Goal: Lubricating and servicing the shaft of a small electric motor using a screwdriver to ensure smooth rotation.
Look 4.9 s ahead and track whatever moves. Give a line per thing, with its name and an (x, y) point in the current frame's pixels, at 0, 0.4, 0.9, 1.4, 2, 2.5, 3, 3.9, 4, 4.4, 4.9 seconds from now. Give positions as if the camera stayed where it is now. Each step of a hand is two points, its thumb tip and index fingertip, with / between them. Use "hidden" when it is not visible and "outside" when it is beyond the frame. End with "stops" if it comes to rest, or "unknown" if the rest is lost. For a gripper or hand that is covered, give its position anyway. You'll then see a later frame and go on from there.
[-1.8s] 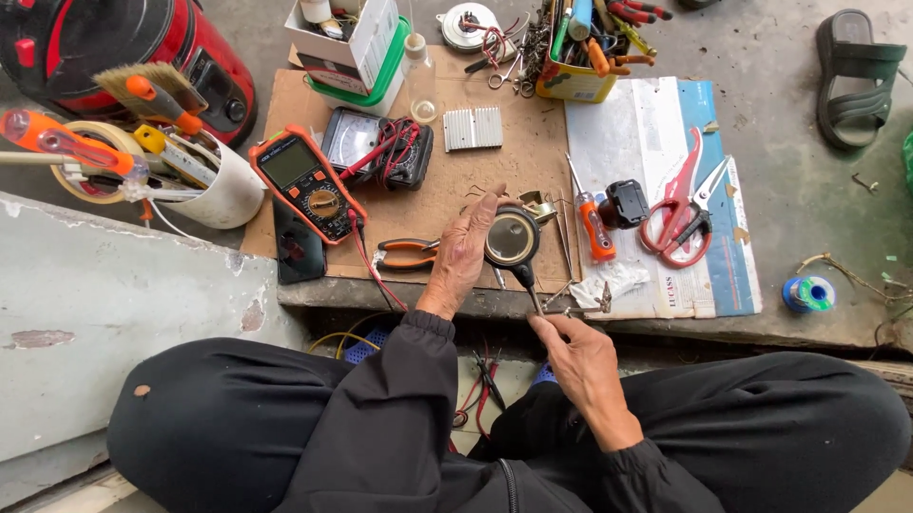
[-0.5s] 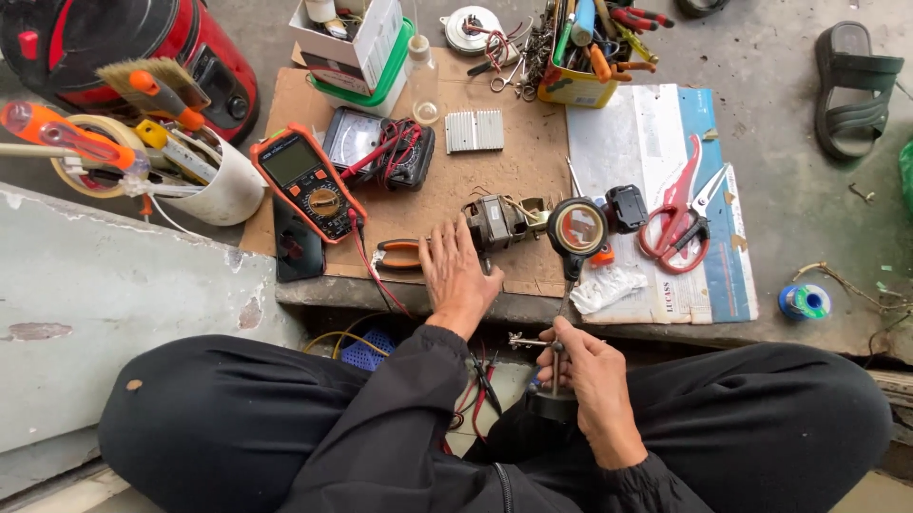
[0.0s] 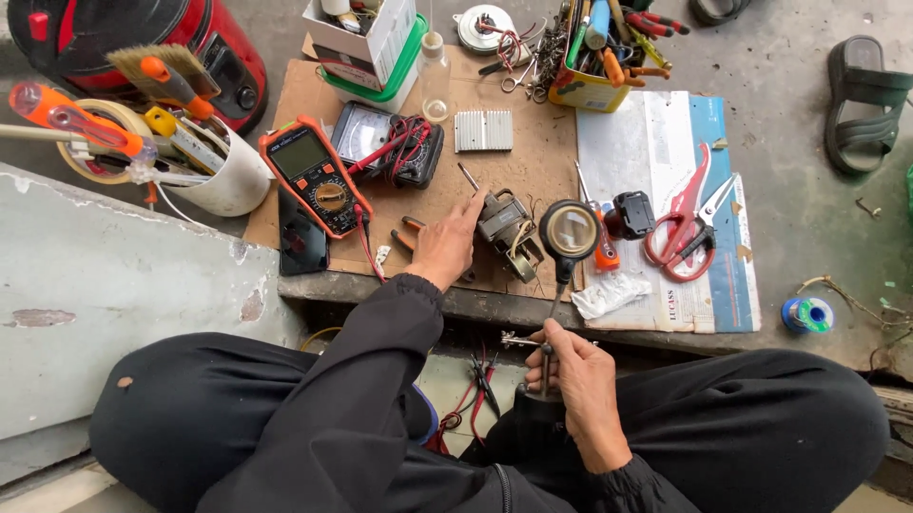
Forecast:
helping-hands magnifier stand: (569, 232) (550, 234) (497, 240) (490, 244) stops
small electric motor: (506, 228) (499, 233) (479, 240) stops
left hand: (458, 239)/(484, 183) (448, 242)/(477, 191) (438, 249)/(471, 200) stops
right hand: (550, 325)/(531, 342) (538, 327)/(521, 345) (506, 330)/(494, 351) (501, 331)/(490, 354) stops

